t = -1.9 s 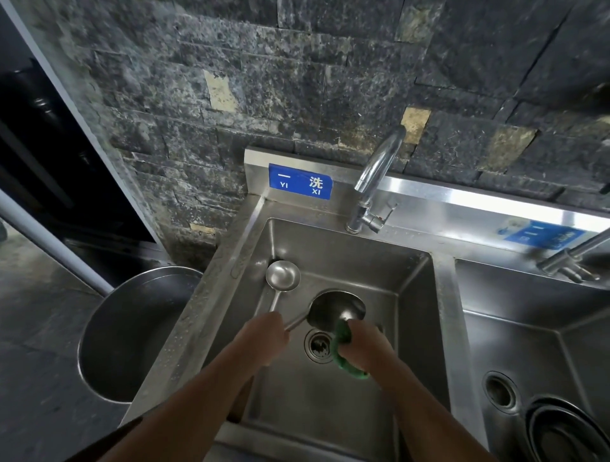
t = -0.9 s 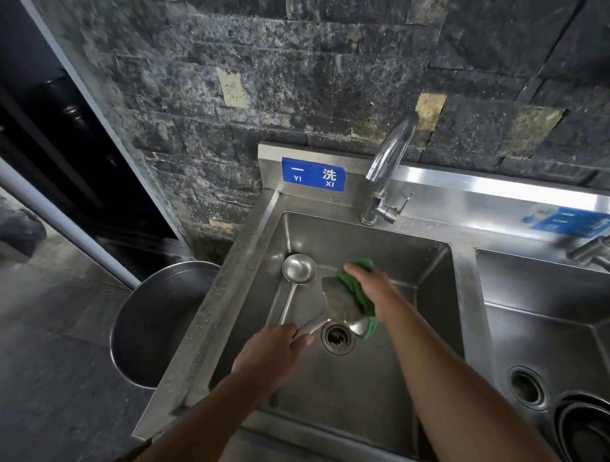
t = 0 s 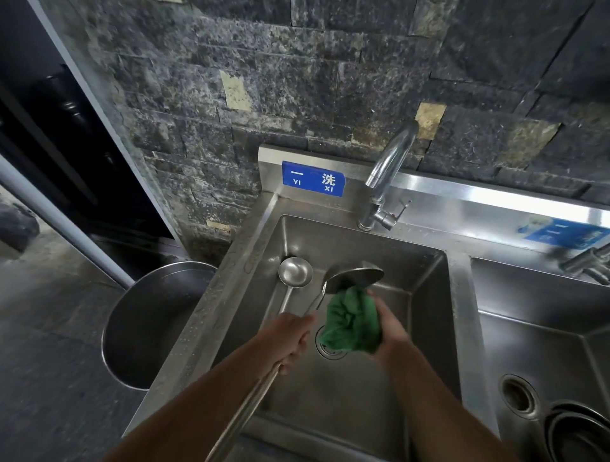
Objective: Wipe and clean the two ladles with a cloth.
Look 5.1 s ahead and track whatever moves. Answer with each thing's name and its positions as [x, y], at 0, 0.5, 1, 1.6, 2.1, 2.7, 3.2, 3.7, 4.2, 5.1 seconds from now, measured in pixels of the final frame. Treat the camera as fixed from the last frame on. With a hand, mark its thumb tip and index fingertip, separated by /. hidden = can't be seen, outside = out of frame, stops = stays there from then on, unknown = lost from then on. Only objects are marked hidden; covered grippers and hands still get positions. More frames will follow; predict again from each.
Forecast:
steel ladle with dark wooden handle: [288, 348] [314, 355] [337, 353] [323, 339] [329, 340] [332, 346] [333, 338] stops
green cloth: [351, 321] [346, 308] [376, 310] [327, 335] [331, 340] [336, 347] [368, 343] [422, 338] [470, 353] [464, 358]
left hand: [315, 313]/[305, 337] [339, 312]/[338, 340] [331, 374]/[320, 395] [323, 353]/[325, 366] [327, 359]/[328, 373] [334, 366]/[331, 382] [345, 304]/[357, 318] [394, 304]/[386, 295] [429, 327]/[420, 320] [465, 355]/[453, 351]
right hand: [365, 293]/[342, 300] [342, 293]/[343, 299] [375, 298]/[384, 295] [325, 330]/[328, 326] [326, 331]/[332, 326] [332, 332]/[341, 332] [371, 309]/[357, 321] [446, 321]/[426, 340] [522, 362]/[515, 360] [485, 359]/[485, 365]

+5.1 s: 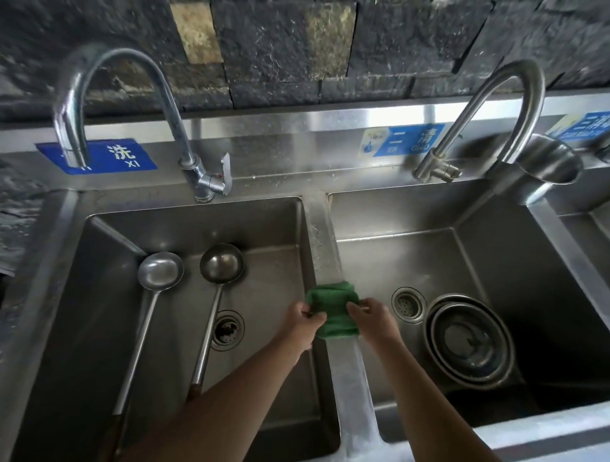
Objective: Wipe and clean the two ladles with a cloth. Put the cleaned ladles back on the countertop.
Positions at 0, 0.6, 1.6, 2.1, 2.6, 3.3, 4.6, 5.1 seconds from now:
steel ladle with light wooden handle: [136, 352] [136, 352] [130, 359] [111, 425] outside hidden hidden hidden
left hand: [324, 313]/[316, 310] [124, 345]/[132, 345] [127, 373]/[135, 365] outside/[117, 444] outside unknown
right hand: [348, 306]/[353, 309] [215, 317]/[219, 317] [134, 344]/[134, 340] [123, 390]/[123, 383] outside unknown

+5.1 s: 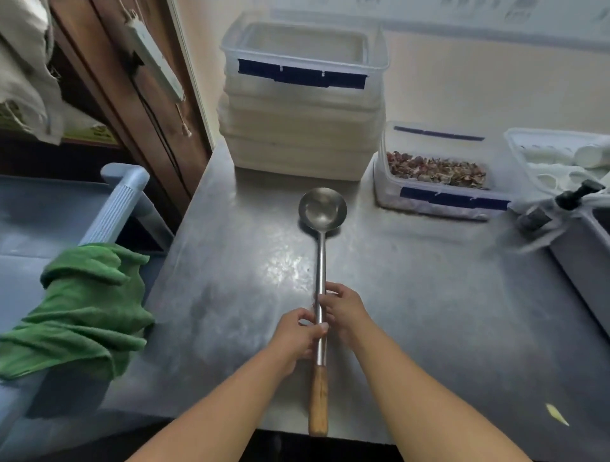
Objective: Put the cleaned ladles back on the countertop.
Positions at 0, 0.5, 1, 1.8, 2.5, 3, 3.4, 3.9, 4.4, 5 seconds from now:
left hand: [326, 328]/[318, 326] [320, 333]/[305, 327] [320, 328]/[307, 319] outside unknown
right hand: [319, 302]/[317, 291] [316, 302]/[320, 310] [330, 313]/[330, 320] outside unknown

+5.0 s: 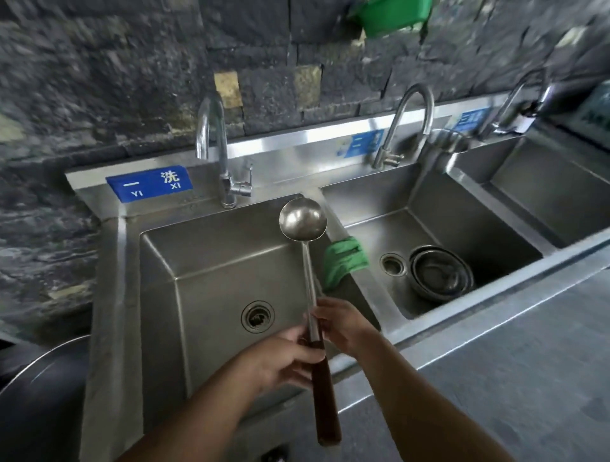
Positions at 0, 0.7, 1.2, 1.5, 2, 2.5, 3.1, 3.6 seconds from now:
steel ladle with dark wooden handle: [313, 312] outside hidden hidden hidden hidden hidden hidden
left hand: [323, 359]/[327, 337] outside unknown
right hand: [311, 313]/[305, 308] outside unknown

